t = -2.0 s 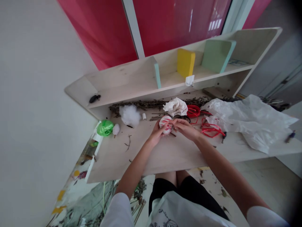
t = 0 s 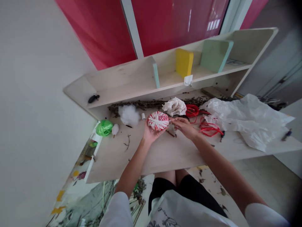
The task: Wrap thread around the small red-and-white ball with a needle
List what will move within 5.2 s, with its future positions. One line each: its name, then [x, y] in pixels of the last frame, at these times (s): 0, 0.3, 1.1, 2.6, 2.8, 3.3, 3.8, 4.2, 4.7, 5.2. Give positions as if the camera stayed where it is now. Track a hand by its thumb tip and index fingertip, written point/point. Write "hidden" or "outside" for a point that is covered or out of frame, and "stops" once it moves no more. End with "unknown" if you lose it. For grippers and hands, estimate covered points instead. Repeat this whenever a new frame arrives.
red-and-white thread-wrapped ball: [159, 120] [160, 121] [160, 121] [161, 122] stops
left hand: [148, 116]/[160, 116] [151, 116]/[160, 116] [151, 117]/[164, 118] [152, 117]/[163, 118] [152, 118]/[163, 118] [156, 118]/[161, 119] [164, 121]/[165, 119] [158, 118]/[162, 117] stops

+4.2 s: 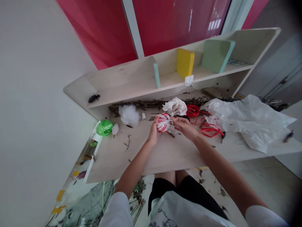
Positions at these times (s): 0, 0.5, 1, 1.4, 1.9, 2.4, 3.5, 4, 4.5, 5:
stick needle wound with white thread: [172, 131] [173, 130] [174, 131] [173, 130] [175, 131] [177, 132] [175, 132] [174, 132] [182, 145] [193, 147]
left hand: [158, 118]/[162, 117] [158, 119]/[161, 116] [160, 118]/[164, 118] [159, 118]/[162, 117] [158, 119]/[162, 116] [151, 118]/[160, 116] [161, 120]/[162, 120] [166, 122]/[165, 120] [159, 119]/[164, 119] [154, 117]/[161, 116]

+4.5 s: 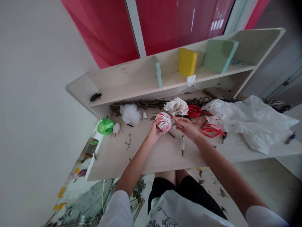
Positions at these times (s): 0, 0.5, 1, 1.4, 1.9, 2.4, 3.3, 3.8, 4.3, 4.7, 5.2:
red-and-white thread-wrapped ball: [164, 122] [162, 122] [160, 120] [160, 121] [155, 118] [151, 118] [156, 118] [162, 122] [167, 124] [167, 124] [161, 122]
stick needle wound with white thread: [183, 144] [194, 147] [194, 146] hidden hidden hidden hidden hidden hidden hidden [185, 139]
left hand: [160, 119]/[165, 118] [155, 117]/[162, 116] [152, 116]/[161, 115] [151, 115]/[161, 115] [146, 115]/[156, 113] [144, 116]/[151, 112] [147, 116]/[158, 114] [153, 117]/[164, 117] unknown
right hand: [175, 119]/[178, 123] [172, 121]/[175, 125] [178, 116]/[179, 119] [182, 114]/[184, 120] [177, 118]/[176, 117] [173, 122]/[174, 124] [174, 119]/[177, 122] [173, 120]/[177, 124] [176, 118]/[176, 122] [174, 120]/[176, 124] [176, 119]/[177, 121]

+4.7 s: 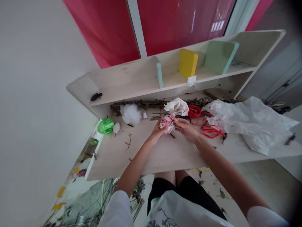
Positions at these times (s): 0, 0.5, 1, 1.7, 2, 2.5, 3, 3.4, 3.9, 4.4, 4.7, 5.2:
red-and-white thread-wrapped ball: [167, 124] [162, 122] [163, 121] [161, 120] [162, 121] [162, 121] [162, 121] [166, 122] [165, 124] [162, 121] stops
stick needle wound with white thread: hidden [185, 139] [187, 140] [191, 143] [193, 144] [193, 144] [191, 144] [188, 143] [187, 142] [171, 126] stops
left hand: [167, 122]/[168, 119] [156, 116]/[164, 117] [155, 118]/[164, 117] [153, 116]/[163, 116] [153, 117]/[164, 117] [154, 116]/[163, 116] [153, 116]/[164, 116] [156, 116]/[164, 117] [167, 122]/[166, 118] [160, 118]/[163, 117] [161, 118]/[161, 118] [162, 119]/[159, 117]

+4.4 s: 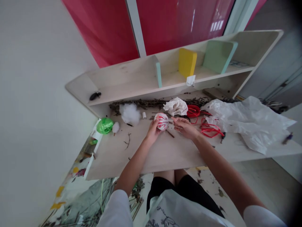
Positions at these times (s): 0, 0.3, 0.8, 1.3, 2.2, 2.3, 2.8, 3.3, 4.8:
red-and-white thread-wrapped ball: [161, 121] [161, 121] [160, 121] [162, 121] [160, 121] [157, 120] [156, 119] [157, 120] [170, 127]
stick needle wound with white thread: [171, 126] [171, 127] [172, 127] [171, 127] [172, 128] [176, 128] [177, 129] [176, 129] hidden
left hand: [159, 118]/[162, 117] [161, 118]/[160, 118] [161, 118]/[158, 117] [160, 118]/[162, 117] [152, 117]/[158, 115] [150, 116]/[156, 114] [148, 115]/[158, 113] [149, 116]/[160, 115] [173, 135]/[170, 118]
right hand: [174, 121]/[176, 124] [174, 121]/[176, 124] [175, 120]/[177, 123] [172, 121]/[176, 125] [172, 122]/[174, 126] [173, 121]/[175, 124] [171, 123]/[174, 126] [171, 123]/[173, 126] [175, 119]/[175, 118]

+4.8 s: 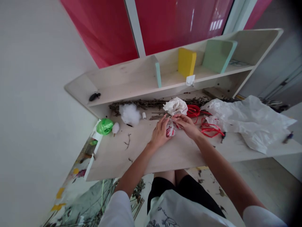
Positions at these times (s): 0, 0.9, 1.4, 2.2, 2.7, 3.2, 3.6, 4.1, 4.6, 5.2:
red-and-white thread-wrapped ball: [170, 127] [161, 121] [160, 119] [159, 120] [159, 120] [162, 121] [160, 120] [155, 119] [151, 119] [151, 118]
stick needle wound with white thread: hidden [178, 130] [179, 130] [171, 130] [169, 129] [171, 128] [172, 127] [173, 126] [173, 127] [176, 121]
left hand: [173, 135]/[170, 118] [169, 127]/[156, 113] [168, 126]/[155, 112] [166, 124]/[155, 115] [162, 120]/[156, 116] [155, 117]/[161, 117] [156, 116]/[160, 116] [145, 116]/[154, 115] stops
right hand: [175, 119]/[174, 118] [173, 121]/[172, 121] [174, 120]/[176, 124] [168, 126]/[169, 130] [166, 127]/[168, 132] [165, 127]/[168, 133] [165, 126]/[169, 132] [168, 127]/[171, 132] [166, 127]/[168, 129] [171, 120]/[173, 125]

